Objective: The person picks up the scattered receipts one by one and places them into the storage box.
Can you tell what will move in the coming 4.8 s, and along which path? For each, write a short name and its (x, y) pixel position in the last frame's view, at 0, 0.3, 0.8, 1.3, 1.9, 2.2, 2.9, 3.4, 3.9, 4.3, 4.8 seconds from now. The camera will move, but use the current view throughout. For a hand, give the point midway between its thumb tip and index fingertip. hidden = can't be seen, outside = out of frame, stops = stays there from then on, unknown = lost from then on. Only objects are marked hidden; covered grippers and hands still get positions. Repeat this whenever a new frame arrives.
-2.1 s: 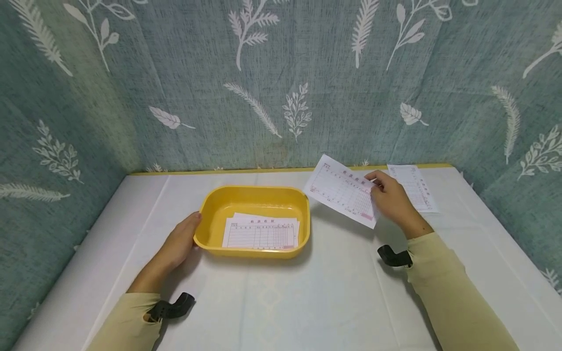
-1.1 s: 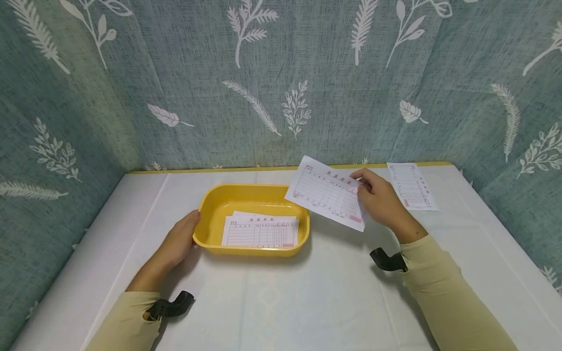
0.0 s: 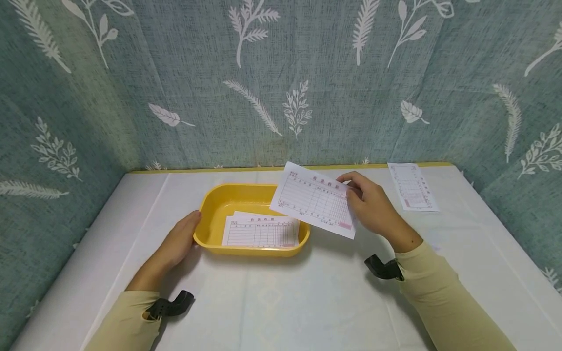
white receipt with red print: (314, 200) (312, 201) (309, 205) (308, 208) (307, 210) (306, 212) (302, 215) (295, 220) (289, 221) (284, 224) (275, 227)
right hand: (334, 186) (332, 187) (328, 190) (326, 191) (323, 193) (322, 196) (317, 198) (310, 201) (305, 204) (298, 204) (290, 203)

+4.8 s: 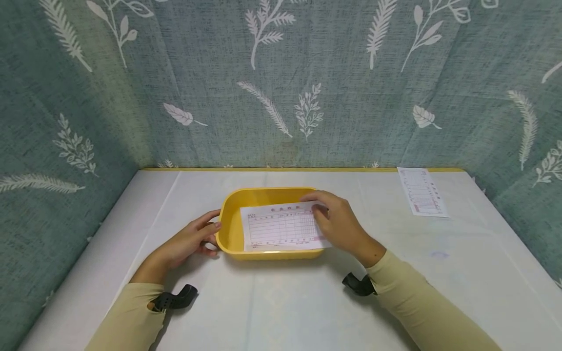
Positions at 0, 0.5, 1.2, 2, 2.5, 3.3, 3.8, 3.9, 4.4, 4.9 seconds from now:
white receipt with red print: (284, 227) (277, 226) (267, 227) (270, 229) (267, 232) stops
right hand: (300, 204) (291, 203) (281, 205) (280, 209) (279, 215) (281, 218) (281, 220) (280, 220) (278, 222) (279, 212)

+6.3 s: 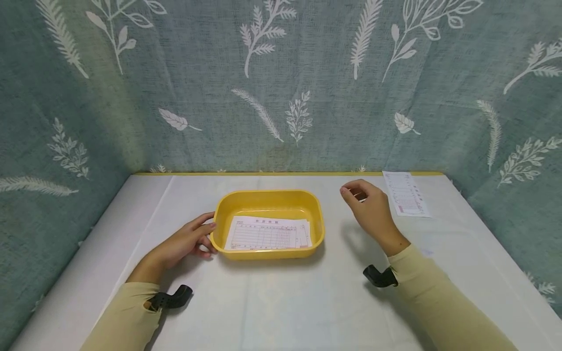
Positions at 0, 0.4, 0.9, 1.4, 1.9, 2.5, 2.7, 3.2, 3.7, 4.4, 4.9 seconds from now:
right hand: (333, 188) (355, 189) (375, 190) (391, 192) (405, 195) (415, 202) (415, 204) stops

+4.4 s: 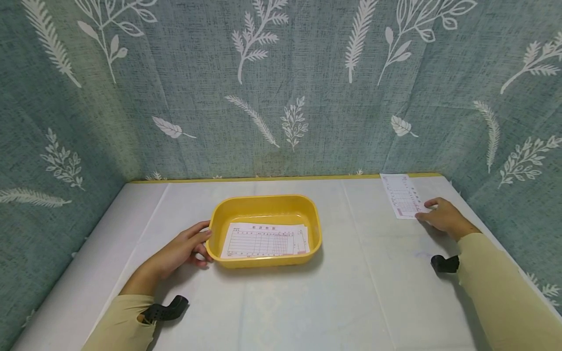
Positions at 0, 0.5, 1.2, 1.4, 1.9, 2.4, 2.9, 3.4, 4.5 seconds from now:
right hand: (414, 211) (415, 211) (413, 210) (413, 211) (412, 209) (409, 209) (409, 206) (407, 207) (423, 204)

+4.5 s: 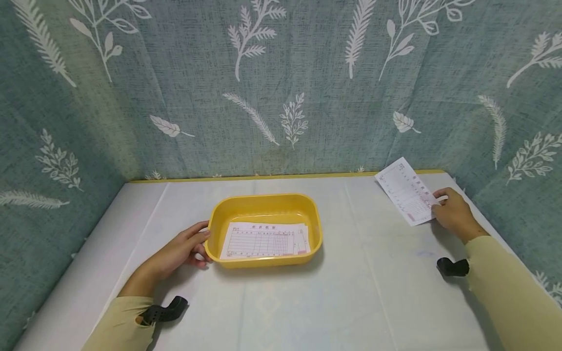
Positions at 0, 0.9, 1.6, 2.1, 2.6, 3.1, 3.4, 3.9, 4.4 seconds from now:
white receipt with red print: (407, 191) (406, 193) (396, 192) (385, 193) (369, 195) (357, 199) (350, 201) (335, 202) (318, 201)
right hand: (427, 202) (427, 197) (417, 193) (406, 191) (392, 192) (380, 194) (374, 196) (359, 197) (343, 194)

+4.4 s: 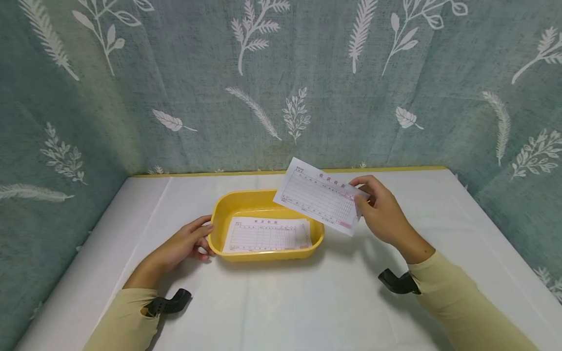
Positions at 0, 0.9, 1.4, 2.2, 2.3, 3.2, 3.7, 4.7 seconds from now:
white receipt with red print: (320, 196) (293, 193) (281, 199) (276, 214) (277, 215) (278, 226) (279, 227) (275, 231)
right hand: (345, 190) (318, 184) (305, 188) (297, 199) (297, 200) (291, 210) (291, 212) (290, 215)

